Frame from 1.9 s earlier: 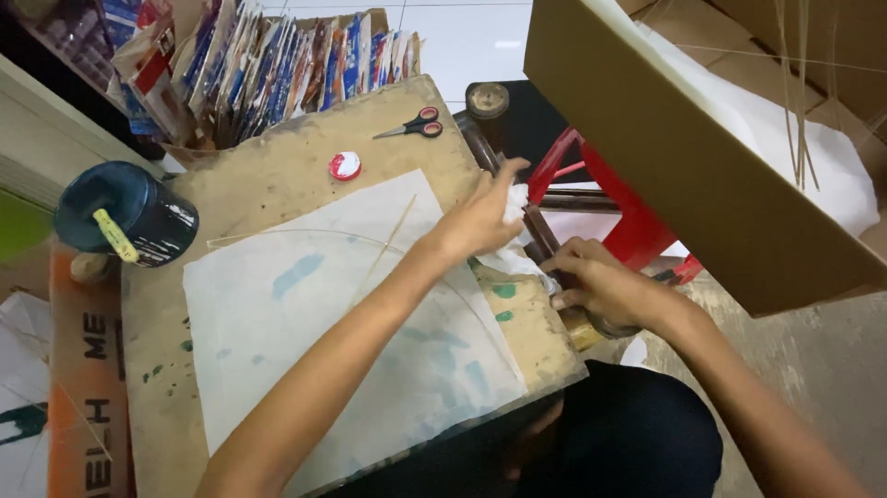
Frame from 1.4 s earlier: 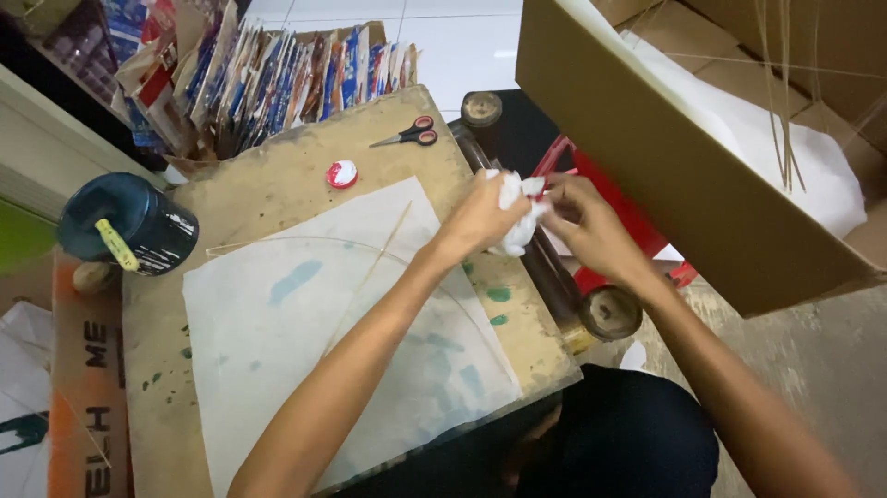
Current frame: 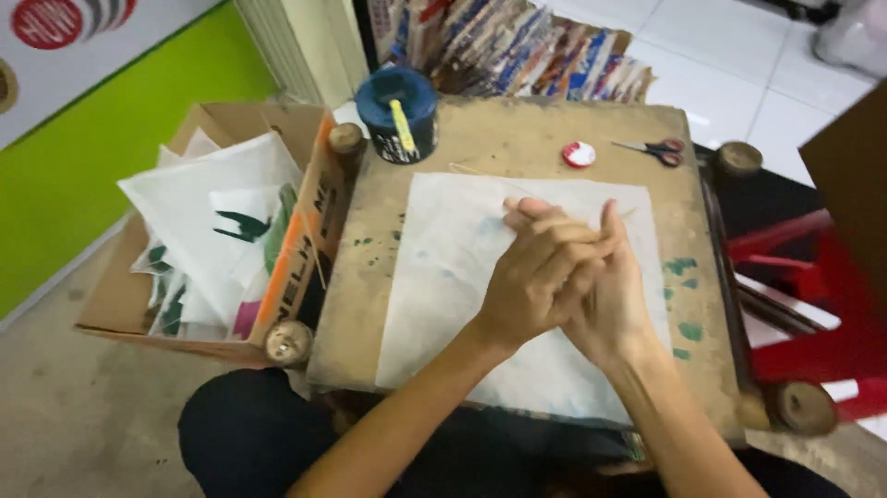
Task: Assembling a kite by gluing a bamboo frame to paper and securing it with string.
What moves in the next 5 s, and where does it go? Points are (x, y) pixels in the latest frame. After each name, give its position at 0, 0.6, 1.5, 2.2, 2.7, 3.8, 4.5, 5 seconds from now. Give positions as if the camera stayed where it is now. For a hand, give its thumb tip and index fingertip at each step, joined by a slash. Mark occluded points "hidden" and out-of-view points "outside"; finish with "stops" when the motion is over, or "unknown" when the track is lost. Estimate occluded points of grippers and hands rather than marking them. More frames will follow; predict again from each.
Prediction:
bamboo kite frame with string: (541, 266) (541, 266) (541, 266) (568, 294) (550, 291) (523, 272) (589, 264) (589, 264)
white kite paper sheet: (524, 293) (524, 293) (524, 293) (524, 293) (524, 293) (527, 293) (565, 294) (572, 296)
left hand: (603, 266)/(610, 245) (278, 227)/(294, 220) (427, 316)/(435, 289) (483, 360)/(486, 342) (449, 357)/(459, 344) (408, 335)/(395, 295) (460, 355)/(450, 310) (466, 357)/(457, 312)
right hand: (610, 213)/(539, 219) (290, 232)/(292, 215) (627, 245)/(625, 236) (694, 307)/(711, 287) (688, 298)/(688, 293) (655, 256)/(645, 251) (683, 287)/(686, 247) (692, 290)/(695, 251)

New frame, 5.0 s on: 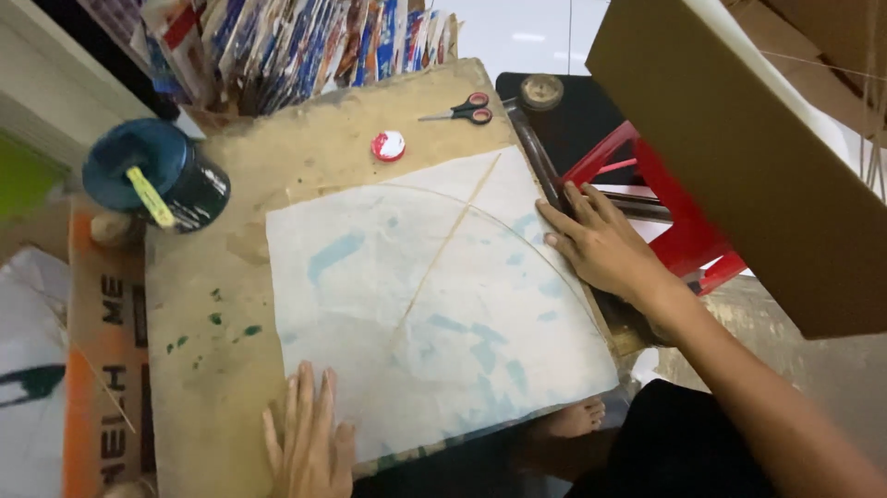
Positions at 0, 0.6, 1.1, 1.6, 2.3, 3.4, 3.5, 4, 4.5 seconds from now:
bamboo kite frame with string: (432, 266) (432, 266) (434, 269) (443, 271) (440, 281) (434, 287) (438, 285) (355, 254) (404, 293)
left hand: (350, 419)/(328, 370) (336, 426)/(320, 378) (336, 407)/(329, 376) (331, 406)/(326, 374) (343, 420)/(327, 384) (410, 343)/(402, 340) (401, 341)/(401, 342) (361, 235)/(382, 231) (354, 373)/(383, 363)
right hand: (550, 242)/(541, 201) (560, 235)/(550, 211) (558, 256)/(560, 264) (568, 275)/(571, 279) (566, 278)/(573, 279) (548, 242)/(562, 240) (553, 237)/(560, 238) (524, 122)/(489, 125) (421, 294)/(424, 312)

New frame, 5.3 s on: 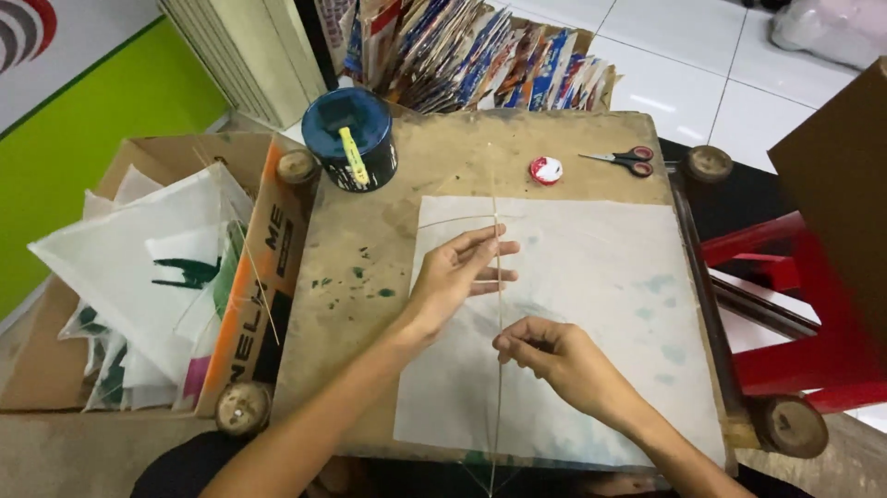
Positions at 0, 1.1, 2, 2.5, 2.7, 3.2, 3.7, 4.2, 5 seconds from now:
bamboo kite frame with string: (499, 304) (516, 284) (518, 284) (518, 284) (519, 284) (519, 286) (520, 288) (525, 300) (544, 319)
left hand: (497, 242)/(506, 229) (519, 235)/(519, 220) (520, 233)/(521, 220) (521, 232)/(521, 220) (522, 233)/(522, 221) (523, 233)/(523, 221) (526, 235)/(525, 223) (531, 253)/(531, 234) (551, 292)/(560, 267)
right hand: (503, 342)/(499, 357) (579, 182)/(563, 176) (557, 190)/(548, 182) (552, 190)/(549, 180) (551, 188)/(550, 183) (550, 187)/(549, 179) (557, 184)/(549, 170) (640, 176)/(618, 164) (589, 266)/(562, 245)

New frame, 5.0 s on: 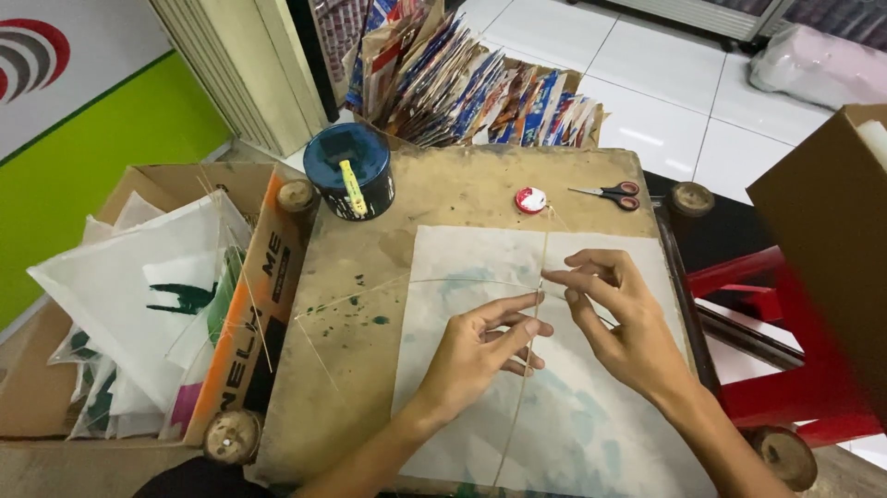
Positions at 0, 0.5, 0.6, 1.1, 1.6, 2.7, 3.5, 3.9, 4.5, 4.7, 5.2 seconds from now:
bamboo kite frame with string: (529, 349) (532, 353) (531, 353) (532, 358) (532, 357) (536, 359) (535, 361) (531, 360) (533, 358) (537, 360) (542, 369)
left hand: (536, 323)/(545, 298) (537, 325)/(545, 298) (538, 326)/(545, 299) (541, 331)/(549, 306) (541, 329)/(549, 304) (546, 327)/(552, 304) (542, 327)/(543, 293) (544, 329)/(548, 306) (542, 326)/(547, 301) (544, 328)/(548, 304) (551, 340)/(556, 315)
right hand: (572, 297)/(546, 277) (590, 304)/(550, 292) (589, 306)/(546, 293) (590, 279)/(557, 249) (588, 306)/(547, 294) (595, 278)/(562, 252) (589, 298)/(548, 277) (589, 288)/(551, 268) (592, 310)/(549, 295) (603, 300)/(554, 273) (609, 270)/(575, 235)

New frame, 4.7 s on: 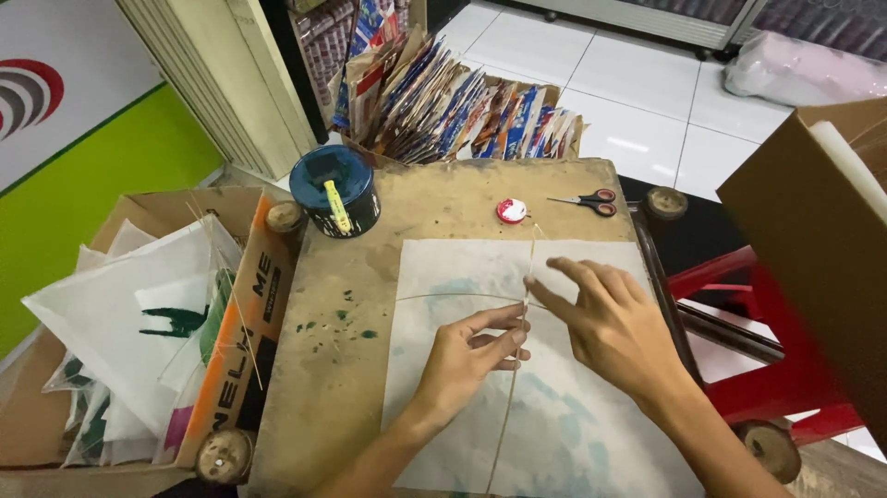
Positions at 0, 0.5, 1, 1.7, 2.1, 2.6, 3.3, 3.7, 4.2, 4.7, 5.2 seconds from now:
left hand: (522, 332)/(526, 309) (529, 343)/(535, 319) (526, 341)/(532, 316) (518, 331)/(511, 290) (523, 336)/(518, 298) (528, 342)/(523, 303) (530, 344)/(526, 306) (534, 347)/(532, 310) (520, 334)/(518, 295) stops
right hand: (579, 302)/(529, 278) (582, 273)/(547, 241) (581, 289)/(539, 264) (559, 320)/(521, 303) (564, 309)/(524, 290) (588, 294)/(541, 294) (598, 294)/(552, 263) (598, 277)/(556, 238) (582, 311)/(525, 295) (577, 320)/(527, 306) (581, 317)/(533, 307)

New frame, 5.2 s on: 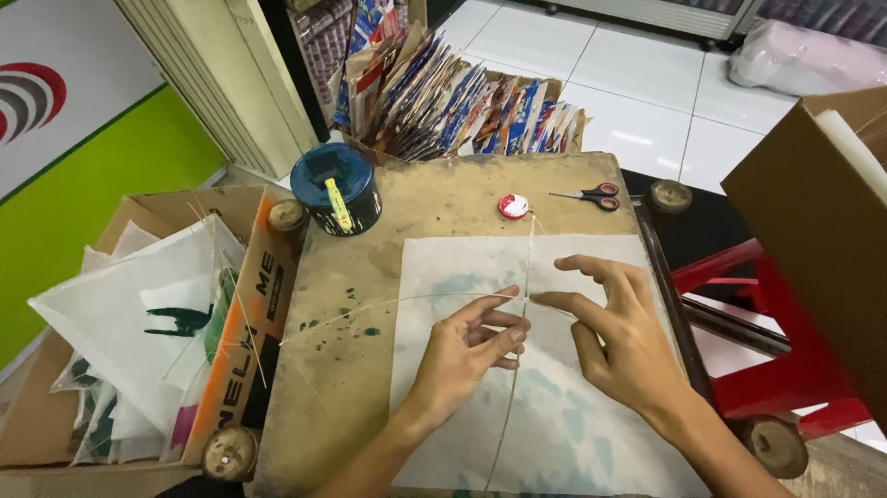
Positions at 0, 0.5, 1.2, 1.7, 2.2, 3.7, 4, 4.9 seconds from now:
bamboo kite frame with string: (518, 357) (516, 353) (515, 357) (521, 364) (520, 366) (513, 351) (511, 356) (517, 331)
right hand: (586, 311)/(537, 301) (586, 310)/(525, 295) (604, 313)/(528, 294) (610, 290)/(542, 264) (609, 281)/(547, 259) (578, 307)/(521, 290) (572, 305)/(519, 299) (547, 277)/(541, 255)

